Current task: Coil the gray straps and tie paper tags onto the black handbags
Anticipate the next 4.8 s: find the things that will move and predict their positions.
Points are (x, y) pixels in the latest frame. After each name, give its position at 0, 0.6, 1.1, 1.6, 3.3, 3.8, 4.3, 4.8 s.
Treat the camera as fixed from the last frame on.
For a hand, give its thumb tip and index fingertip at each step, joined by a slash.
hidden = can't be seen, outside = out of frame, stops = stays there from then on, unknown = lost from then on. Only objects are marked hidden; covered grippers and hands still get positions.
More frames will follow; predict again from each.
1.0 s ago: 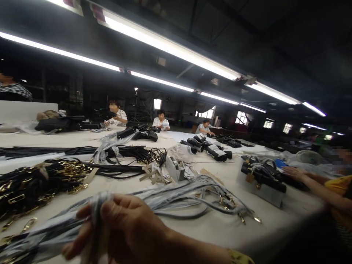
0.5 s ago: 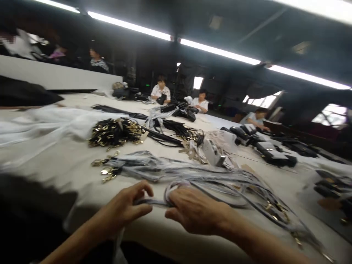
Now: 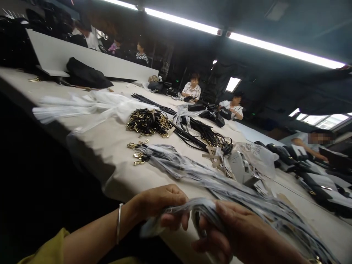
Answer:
gray plastic-wrapped strap: (197, 215) (222, 167) (239, 159) (199, 184) (193, 197) (194, 190) (195, 183) (199, 191)
brown and white paper strip: hidden hidden hidden hidden hidden (211, 147) (219, 147) (205, 194)
left hand: (189, 193)/(187, 225) (200, 202)/(199, 192) (196, 201)/(197, 205) (184, 200)/(186, 194) (190, 202)/(191, 203) unknown
right hand: (216, 201)/(200, 228) (250, 151)/(230, 144) (264, 144)/(246, 140) (192, 199)/(191, 200) (189, 176)/(189, 166) (214, 155)/(208, 153) (219, 150)/(218, 151) (204, 195)/(204, 202)

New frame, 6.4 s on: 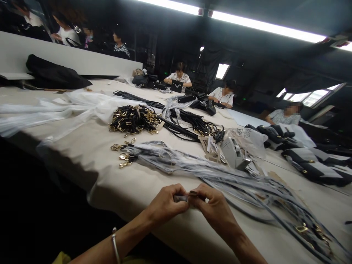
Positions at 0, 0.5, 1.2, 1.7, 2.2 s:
gray plastic-wrapped strap: (184, 199) (194, 209) (201, 186) (199, 175) (209, 168)
brown and white paper strip: (193, 195) (194, 196) (197, 182) (194, 168) (201, 162)
left hand: (186, 206)/(186, 203) (191, 203)/(189, 200) (195, 181)/(191, 181) (195, 167)/(190, 170) (203, 163)/(199, 163)
right hand: (190, 198)/(190, 201) (191, 195)/(196, 199) (233, 162)/(232, 162) (244, 153)/(243, 156) (246, 165)/(245, 170)

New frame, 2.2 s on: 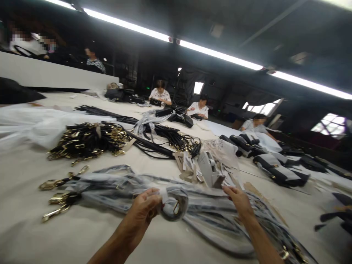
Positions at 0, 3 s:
left hand: (164, 198)/(162, 197) (228, 234)/(238, 226)
right hand: (220, 183)/(220, 189) outside

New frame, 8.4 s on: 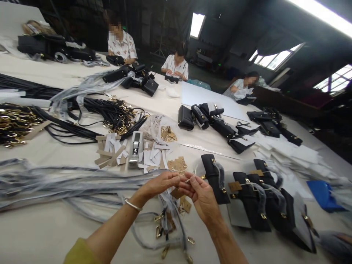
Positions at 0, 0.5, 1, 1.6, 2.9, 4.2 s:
brown paper tag with string: (177, 192) (177, 191) (187, 198) (197, 205) (202, 180) (212, 167)
left hand: (182, 177)/(185, 183) (188, 183)/(184, 188) (200, 184)/(196, 190) (211, 186)/(208, 191) (219, 168)/(213, 169) (211, 155)/(207, 160)
right hand: (191, 176)/(186, 174) (206, 187)/(200, 183) (228, 199)/(226, 199) (238, 209)/(235, 215) (215, 167)/(217, 174) (220, 158)/(222, 163)

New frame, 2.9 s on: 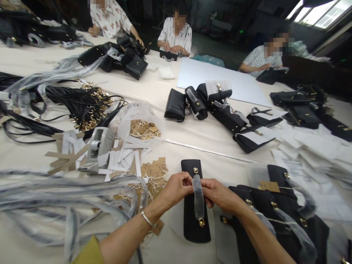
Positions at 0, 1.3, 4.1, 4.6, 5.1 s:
black handbag with white wrap: (255, 139) (255, 139) hidden hidden (235, 142)
brown paper tag with string: (180, 195) (196, 179) (225, 148) stops
left hand: (199, 188)/(192, 187) (187, 168)/(182, 174) unknown
right hand: (193, 188)/(196, 196) (202, 174)/(205, 181) unknown

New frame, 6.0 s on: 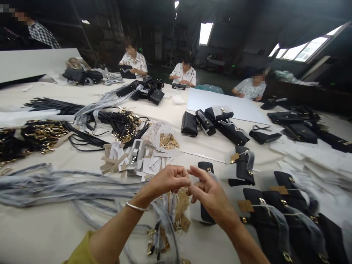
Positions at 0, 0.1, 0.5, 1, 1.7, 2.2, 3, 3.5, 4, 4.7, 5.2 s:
black handbag with white wrap: (206, 192) (206, 192) (206, 192) (206, 192) (206, 192) (206, 192) (206, 192) (206, 192) (206, 192) (240, 183) (282, 150)
brown paper tag with string: (183, 199) (188, 212) (188, 228) hidden hidden (197, 176) (210, 171) (208, 169) (198, 158) (226, 160) (277, 139)
left hand: (192, 180)/(185, 182) (194, 184)/(186, 185) (198, 212)/(198, 218) (196, 219)/(196, 226) (209, 179)/(214, 179) (203, 170)/(202, 172) (201, 162)/(199, 167) (211, 168)/(210, 169) (196, 156)/(195, 159) (192, 159)/(190, 159) (227, 160)/(229, 150)
right hand: (189, 185)/(188, 171) (184, 190)/(183, 186) (211, 197)/(208, 197) (204, 216)/(207, 225) (214, 179)/(215, 184) (224, 175)/(222, 177) (211, 170)/(210, 169) (211, 170)/(208, 165) (208, 181)/(212, 168) (248, 180)/(242, 181) (300, 145)/(301, 147)

